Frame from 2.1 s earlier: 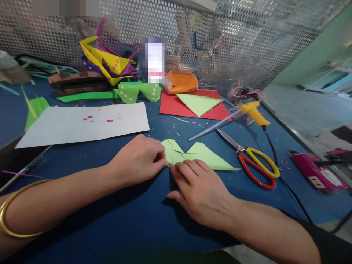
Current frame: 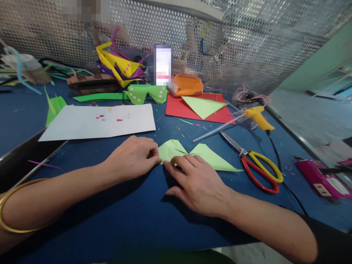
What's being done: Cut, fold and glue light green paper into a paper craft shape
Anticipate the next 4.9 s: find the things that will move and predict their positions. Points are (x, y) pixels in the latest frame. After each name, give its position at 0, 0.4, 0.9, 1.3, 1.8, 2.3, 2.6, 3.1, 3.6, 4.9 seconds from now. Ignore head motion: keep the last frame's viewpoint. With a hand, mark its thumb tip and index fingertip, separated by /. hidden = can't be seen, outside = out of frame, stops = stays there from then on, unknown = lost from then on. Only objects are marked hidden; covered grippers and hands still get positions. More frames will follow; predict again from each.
light green folded paper with two lobes: (189, 154) (188, 155) (187, 155) (188, 155) (187, 155) (186, 155) (186, 155) (186, 155) (187, 156) (187, 139)
left hand: (159, 158)/(152, 163) (154, 157)/(150, 163) (154, 158)/(147, 163) (152, 158)/(146, 163) (145, 157)/(139, 162) (138, 158)/(133, 163) (137, 159)/(130, 163) (144, 168)/(147, 165) (145, 184)/(144, 167) (168, 134)/(172, 139)
right hand: (165, 194)/(164, 165) (162, 193)/(163, 168) (163, 192)/(163, 166) (162, 193)/(161, 164) (162, 193)/(160, 165) (162, 192)/(160, 165) (163, 191)/(160, 166) (163, 191)/(160, 166) (164, 189)/(160, 167) (187, 133)/(182, 133)

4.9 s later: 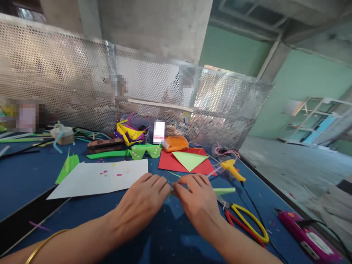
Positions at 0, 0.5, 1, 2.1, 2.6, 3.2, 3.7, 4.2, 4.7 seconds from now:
light green folded paper with two lobes: (176, 191) (180, 187) (190, 187) (187, 187) (181, 186) (166, 186) (160, 181) (155, 177) (152, 173)
left hand: (162, 187)/(165, 191) (169, 179)/(164, 182) (166, 180)/(165, 184) (165, 178)/(163, 183) (168, 179)/(166, 181) (171, 182)/(169, 185) (169, 177)/(166, 180) (165, 172)/(162, 176) (163, 167)/(156, 173)
right hand: (176, 186)/(172, 185) (175, 178)/(174, 184) (181, 178)/(182, 183) (179, 179)/(179, 183) (182, 177)/(181, 183) (177, 179)/(175, 183) (181, 175)/(180, 181) (183, 171)/(183, 175) (188, 165)/(188, 171)

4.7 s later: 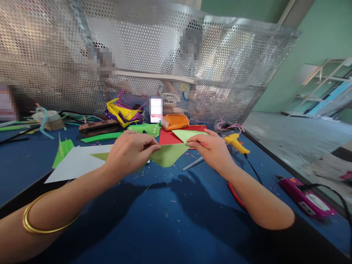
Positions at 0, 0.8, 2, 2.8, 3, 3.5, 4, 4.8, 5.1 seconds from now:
light green folded paper with two lobes: (149, 153) (150, 153) (186, 154) (185, 149) (182, 152) (196, 140) (184, 151) (178, 150) (171, 154)
left hand: (160, 146)/(154, 152) (160, 146)/(154, 152) (161, 147)/(158, 150) (162, 137)/(163, 141) (163, 140)/(162, 142) (146, 127)/(147, 141) (154, 132)/(153, 137) (160, 141)/(161, 137) (162, 152)/(166, 156)
right hand: (188, 142)/(189, 148) (186, 143)/(191, 146) (188, 146)/(192, 152) (191, 142)/(195, 150) (186, 146)/(187, 151) (200, 135)/(202, 142) (189, 145)/(192, 153) (184, 148)/(185, 154) (179, 156)/(176, 155)

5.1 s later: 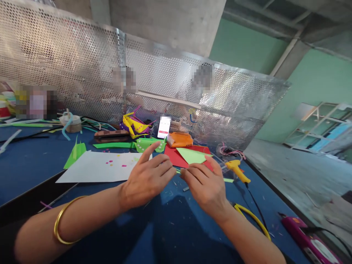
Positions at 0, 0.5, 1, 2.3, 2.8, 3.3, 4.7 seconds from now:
light green folded paper with two lobes: (179, 172) (180, 172) (181, 174) (169, 215) (169, 215) (169, 215) (171, 212)
left hand: (172, 169)/(175, 173) (175, 172)/(178, 172) (171, 175)/(173, 181) (163, 236)/(173, 239) (171, 227)/(169, 231) (170, 218)/(168, 228) (176, 216)/(166, 225)
right hand: (186, 175)/(183, 174) (189, 173)/(187, 176) (208, 174)/(207, 174) (193, 231)/(188, 230) (188, 227)/(183, 231) (186, 220)/(186, 229) (194, 217)/(192, 211)

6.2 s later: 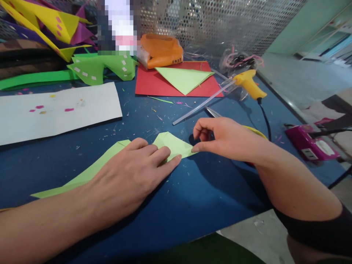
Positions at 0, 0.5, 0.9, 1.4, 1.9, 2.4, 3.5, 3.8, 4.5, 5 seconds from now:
light green folded paper with two lobes: (152, 153) (153, 152) (152, 150) (153, 150) (152, 149) (151, 149) (143, 161) (143, 161) (146, 159) (145, 146)
left hand: (159, 170)/(180, 160) (154, 165)/(180, 160) (156, 165)/(180, 160) (153, 166)/(181, 159) (154, 166)/(181, 161) (159, 165)/(180, 160) (138, 172)/(140, 174) (128, 173)/(130, 177) (130, 166)/(124, 176) (132, 150)/(131, 159)
right hand: (195, 146)/(200, 140) (201, 139)/(206, 141) (199, 147)/(200, 150) (201, 146)/(201, 150) (208, 160)/(192, 150) (182, 197)/(188, 153) (134, 212)/(146, 169) (136, 214)/(148, 169) (136, 213)/(147, 170) (148, 180)/(143, 154)

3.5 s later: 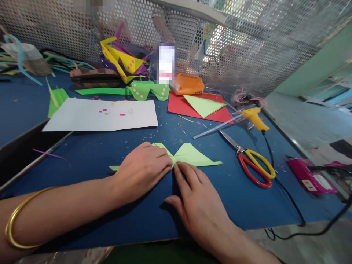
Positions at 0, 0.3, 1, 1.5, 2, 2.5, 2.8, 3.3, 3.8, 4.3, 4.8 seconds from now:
light green folded paper with two lobes: (174, 159) (174, 159) (174, 159) (174, 149) stops
left hand: (172, 165)/(169, 169) (166, 164)/(162, 170) (162, 161)/(156, 168) (164, 150)/(162, 157) (158, 152)/(156, 159) (157, 151)/(154, 158) (155, 151)/(149, 158) (151, 152)/(148, 158) (150, 152)/(146, 158) (149, 152)/(145, 159) (146, 152)/(143, 159)
right hand: (165, 195)/(173, 166) (165, 198)/(174, 167) (165, 197)/(173, 168) (173, 175)/(172, 155) (171, 180)/(169, 155) (169, 184)/(167, 156) (168, 184)/(166, 155) (168, 182)/(164, 157) (163, 183)/(160, 157) (163, 184)/(157, 158) (164, 179)/(156, 156)

